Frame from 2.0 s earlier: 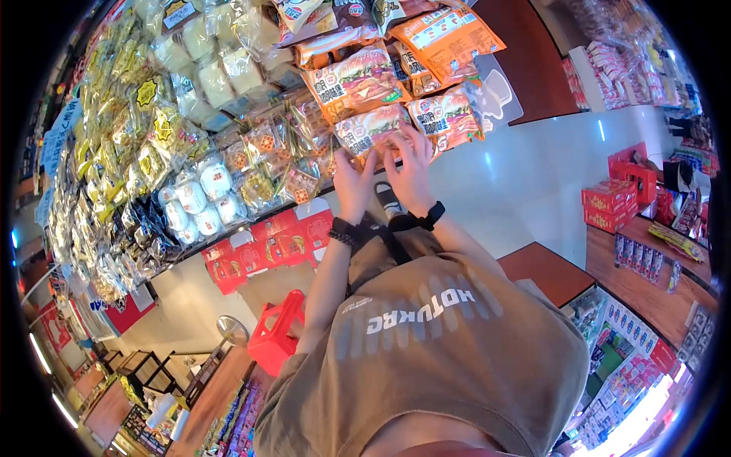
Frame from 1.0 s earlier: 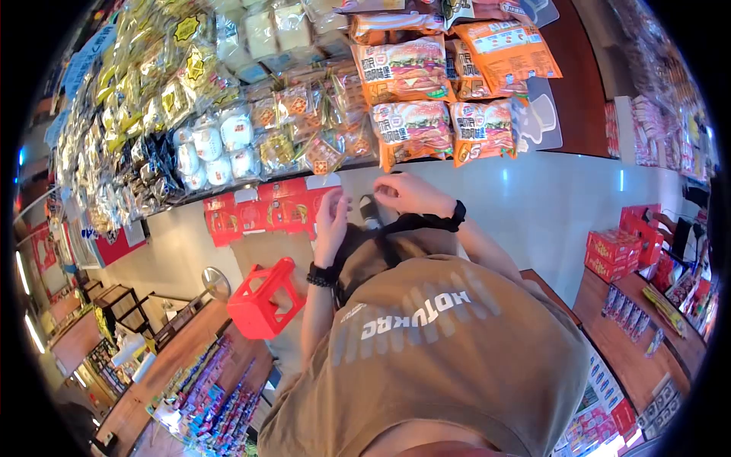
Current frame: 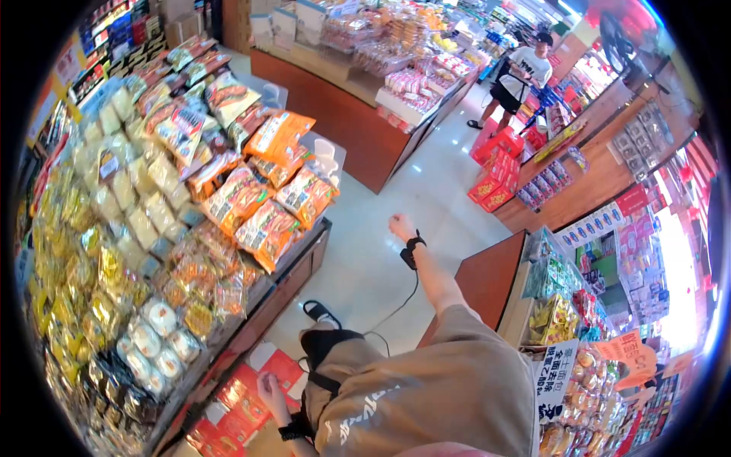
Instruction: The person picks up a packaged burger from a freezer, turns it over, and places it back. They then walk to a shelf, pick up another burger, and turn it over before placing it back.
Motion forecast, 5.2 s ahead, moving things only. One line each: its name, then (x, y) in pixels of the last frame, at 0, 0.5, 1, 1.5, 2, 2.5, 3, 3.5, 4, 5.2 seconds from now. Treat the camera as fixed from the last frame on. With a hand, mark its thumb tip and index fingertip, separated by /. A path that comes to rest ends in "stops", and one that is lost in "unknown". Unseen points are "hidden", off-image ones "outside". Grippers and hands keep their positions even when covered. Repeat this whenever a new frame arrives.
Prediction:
left hand: (271, 372)/(269, 368) (259, 435)/(255, 431) outside outside outside outside unknown
right hand: (390, 216)/(390, 221) (272, 394)/(270, 392) (257, 445)/(258, 444) outside outside outside unknown

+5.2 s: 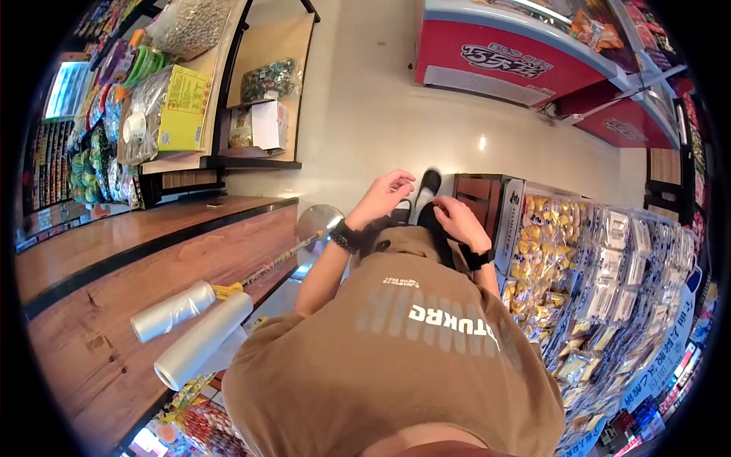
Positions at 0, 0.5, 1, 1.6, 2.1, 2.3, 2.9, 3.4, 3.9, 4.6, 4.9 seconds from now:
orange and white packaged burger: (592, 31) (592, 31) (592, 31) (592, 31) (592, 31) (592, 31) (590, 29) (587, 31) (577, 22) (563, 43) (566, 60)
left hand: (411, 183)/(415, 177) (465, 95)/(466, 92) (504, 40)/(505, 41) outside (536, 17)/(538, 20) (548, 11)/(550, 13) (589, 21)/(586, 13) (586, 28)/(586, 18) (565, 10)/(568, 6) (561, 17)/(560, 23) (563, 30)/(559, 35)
right hand: (437, 206)/(437, 202) (477, 102)/(473, 100) (508, 68)/(504, 71) (505, 31)/(501, 36) (525, 35)/(521, 37) (544, 35)/(540, 37) (578, 44)/(583, 49) (583, 52)/(582, 52) (581, 51)/(576, 49) (585, 52)/(576, 51) (586, 69)/(580, 70)

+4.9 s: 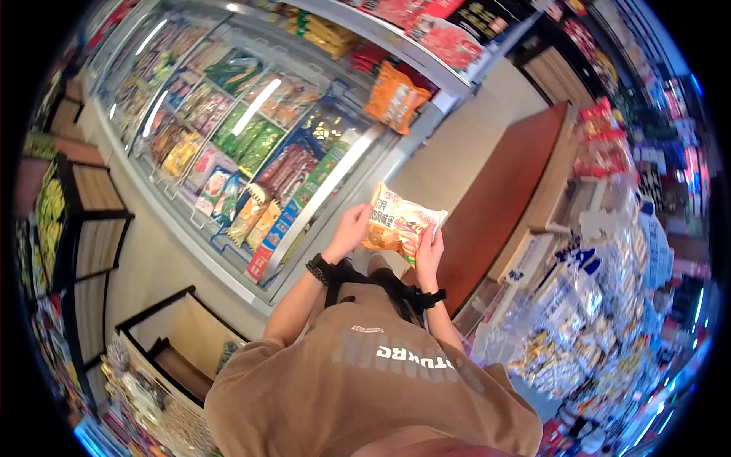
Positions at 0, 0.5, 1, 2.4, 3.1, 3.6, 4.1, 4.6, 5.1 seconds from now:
orange and white packaged burger: (402, 224) (440, 279) (450, 364) (432, 416) (472, 411) (468, 413) (491, 424) (488, 435) (489, 434)
left hand: (370, 205)/(373, 214) (433, 262)/(427, 269) (463, 364)/(458, 361) (455, 419)/(451, 416) (495, 407)/(492, 406) (492, 408)/(488, 408) (509, 423)/(505, 423) (507, 439)/(504, 438) (509, 435)/(506, 434)
right hand: (430, 224)/(423, 220) (472, 305)/(471, 298) (464, 393)/(463, 384) (433, 438)/(428, 431) (472, 433)/(469, 427) (469, 433)/(468, 427) (489, 445)/(489, 440) (483, 453)/(482, 448) (484, 449)/(482, 445)

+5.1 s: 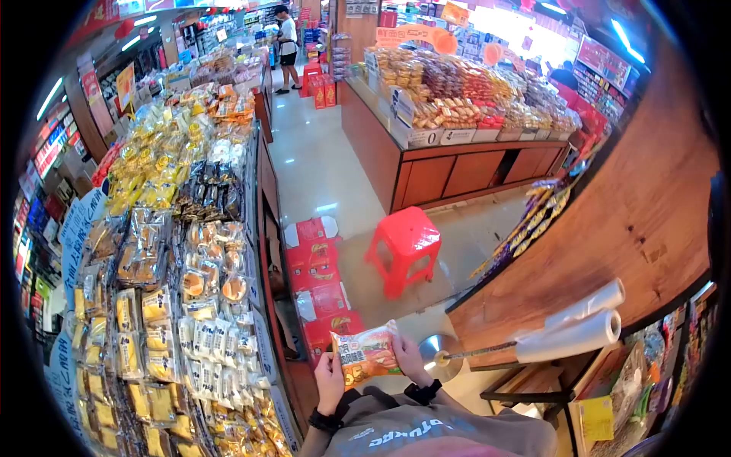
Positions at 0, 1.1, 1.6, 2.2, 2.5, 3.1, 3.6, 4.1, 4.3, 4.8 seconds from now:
orange and white packaged burger: (367, 353) (296, 285) (294, 238) (323, 208) (320, 199) (280, 155) (283, 148) (283, 128) (287, 122) (290, 119)
left hand: (336, 351)/(340, 356) (269, 287)/(274, 291) (269, 236)/(272, 241) (302, 201)/(305, 206) (299, 190)/(303, 195) (261, 157)/(268, 160) (265, 147)/(269, 151) (267, 128)/(271, 132) (271, 121)/(273, 125) (274, 118)/(277, 122)
right hand: (393, 335)/(389, 336) (319, 265)/(320, 273) (314, 222)/(312, 229) (344, 197)/(341, 205) (341, 192)/(339, 200) (299, 142)/(299, 149) (301, 138)/(300, 143) (300, 119)/(298, 125) (303, 116)/(303, 120) (305, 114)/(305, 118)

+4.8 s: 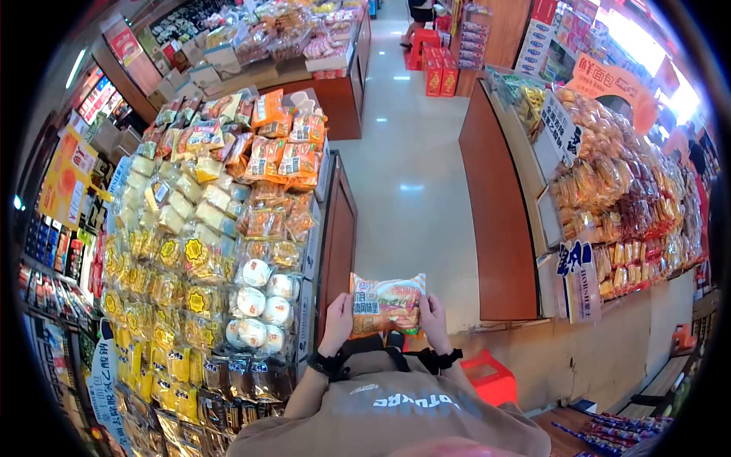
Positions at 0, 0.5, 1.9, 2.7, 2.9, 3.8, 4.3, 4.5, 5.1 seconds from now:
orange and white packaged burger: (386, 304) (376, 256) (371, 170) (388, 152) (374, 147) (295, 140) (274, 141) (271, 142) (263, 150)
left hand: (351, 293)/(355, 301) (342, 247)/(347, 255) (345, 162)/(347, 171) (365, 139)/(367, 143) (350, 146)/(352, 151) (280, 151)/(284, 152) (267, 154)/(268, 156) (264, 155)/(265, 156) (256, 163)/(258, 165)
right hand: (420, 296)/(417, 305) (405, 238)/(402, 245) (397, 152)/(398, 158) (410, 143)/(410, 146) (391, 133)/(389, 135) (303, 116)/(301, 115) (279, 115)/(279, 116) (275, 116)/(275, 117) (268, 122)/(267, 122)

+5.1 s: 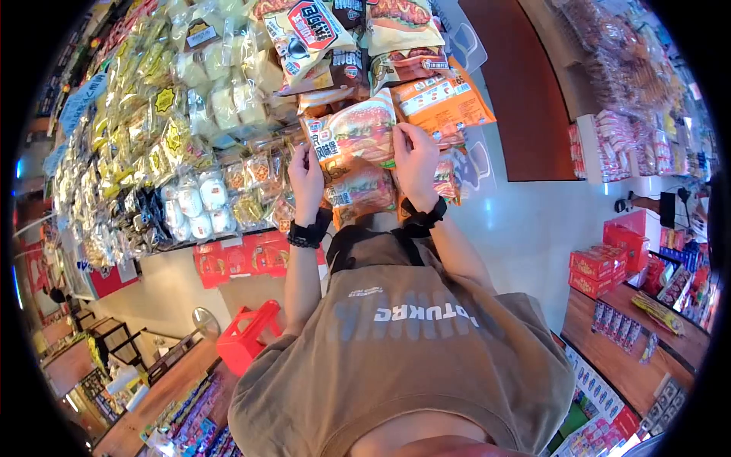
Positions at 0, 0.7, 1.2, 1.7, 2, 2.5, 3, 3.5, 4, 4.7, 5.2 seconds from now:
orange and white packaged burger: (352, 134) (360, 130) (359, 146) (362, 149) (365, 144) (359, 127) stops
left hand: (312, 144)/(317, 144) (328, 138)/(328, 138) (324, 178)/(323, 169) (347, 192)/(341, 184) (345, 179)/(344, 174) (339, 149)/(337, 145) (311, 175)/(311, 171) (321, 243)/(324, 241) (314, 296)/(311, 290) (261, 352)/(258, 347) (236, 358)/(231, 353)
right hand: (397, 130)/(399, 126) (365, 156)/(373, 128) (360, 179)/(358, 157) (373, 198)/(379, 177) (370, 189)/(375, 165) (364, 175)/(372, 154) (349, 209)/(348, 199) (339, 229)/(335, 222) (314, 289)/(307, 287) (270, 322)/(260, 327) (240, 341)/(236, 346)

